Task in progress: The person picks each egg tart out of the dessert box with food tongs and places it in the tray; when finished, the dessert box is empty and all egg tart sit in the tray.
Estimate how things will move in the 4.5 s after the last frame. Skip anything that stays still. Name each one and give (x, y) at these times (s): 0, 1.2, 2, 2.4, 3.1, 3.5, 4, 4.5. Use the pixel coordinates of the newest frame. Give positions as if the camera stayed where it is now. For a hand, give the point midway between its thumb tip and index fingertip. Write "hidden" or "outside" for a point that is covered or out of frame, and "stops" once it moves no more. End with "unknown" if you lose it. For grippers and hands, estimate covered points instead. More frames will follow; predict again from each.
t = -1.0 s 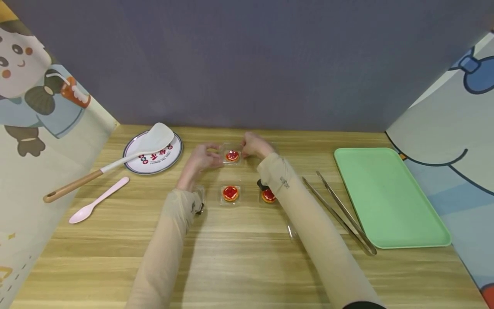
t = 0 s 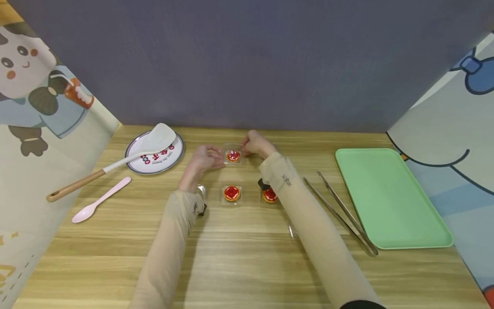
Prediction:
clear plastic dome lid: (233, 154) (232, 153) (230, 154) (228, 153) (230, 152) (223, 145) (210, 142) (194, 150)
left hand: (224, 157) (224, 154) (223, 157) (225, 157) (222, 155) (219, 152) (202, 144) (182, 148)
right hand: (245, 149) (245, 150) (242, 150) (240, 149) (239, 144) (231, 138) (217, 132) (207, 143)

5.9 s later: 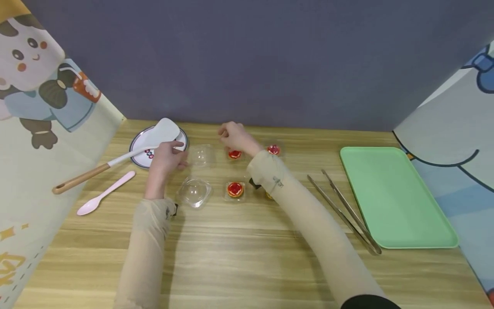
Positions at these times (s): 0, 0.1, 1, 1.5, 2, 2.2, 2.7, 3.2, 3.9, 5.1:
clear plastic dome lid: (273, 149) (273, 149) (273, 149) (275, 149) (274, 152) (274, 152) (275, 153) (275, 153) (274, 152) (291, 143)
left hand: (185, 149) (183, 147) (241, 141) (264, 152) (262, 156) (263, 158) (265, 158) (265, 158) (263, 156) (280, 147)
right hand: (221, 136) (227, 132) (283, 132) (282, 140) (282, 146) (283, 148) (285, 148) (286, 148) (284, 148) (307, 137)

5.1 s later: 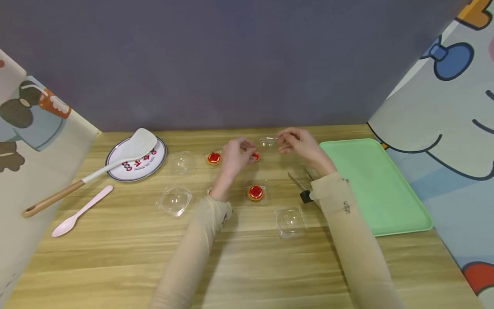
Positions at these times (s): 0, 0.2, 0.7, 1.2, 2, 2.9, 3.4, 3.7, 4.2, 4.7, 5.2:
clear plastic dome lid: (267, 142) (273, 145) (281, 146) (282, 148) (282, 156) (280, 151) stops
metal food tongs: (304, 185) (304, 185) (304, 185) (304, 185) (304, 185) (304, 185) (317, 199) (318, 199) (316, 200) (318, 197) (326, 197)
left hand: (257, 148) (262, 144) (272, 147) (276, 155) (277, 154) (249, 185) (250, 189) (250, 192) stops
right hand: (283, 135) (288, 135) (296, 140) (297, 145) (299, 143) (323, 180) (329, 207) (331, 205) (334, 207) (338, 201) (351, 209)

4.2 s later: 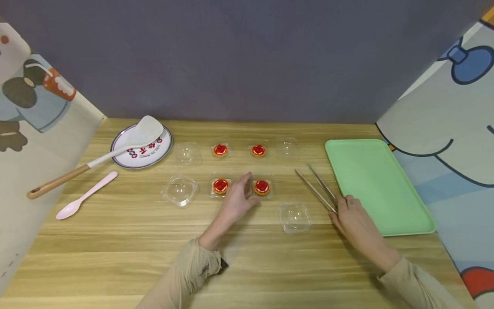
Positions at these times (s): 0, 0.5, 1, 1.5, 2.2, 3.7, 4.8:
metal food tongs: (330, 202) (334, 199) (341, 199) (346, 195) (318, 192) (301, 185) (328, 180)
red-topped egg tart: (262, 187) (262, 187) (262, 187) (262, 187) (262, 187) (261, 186) (284, 174)
right hand: (339, 207) (345, 201) (357, 210) (363, 206) (337, 207) (318, 200) (350, 198)

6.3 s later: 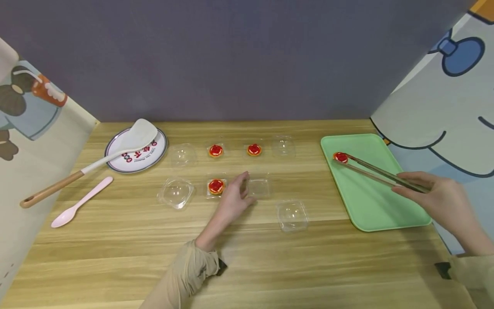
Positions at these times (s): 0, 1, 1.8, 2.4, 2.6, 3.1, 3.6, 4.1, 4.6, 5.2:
metal food tongs: (383, 176) (386, 174) (387, 174) (354, 172) (339, 174) (296, 182) (271, 183) (258, 183) stops
left hand: (253, 187) (253, 187) (253, 186) (237, 177) (224, 177) (209, 180) (211, 184) stops
right hand: (402, 183) (403, 182) (405, 183) (374, 180) (358, 182) (314, 186) (286, 187) (270, 186) stops

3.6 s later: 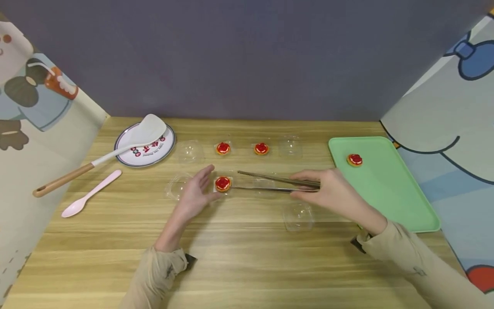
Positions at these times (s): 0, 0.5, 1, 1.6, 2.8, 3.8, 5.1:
metal food tongs: (278, 183) (265, 182) (262, 182) (261, 183) (264, 183) (274, 179) (339, 181)
red-topped egg tart: (222, 184) (222, 184) (222, 184) (223, 183) (226, 182) (232, 177) (290, 165)
right hand: (293, 187) (277, 186) (274, 187) (274, 187) (276, 187) (288, 184) (355, 189)

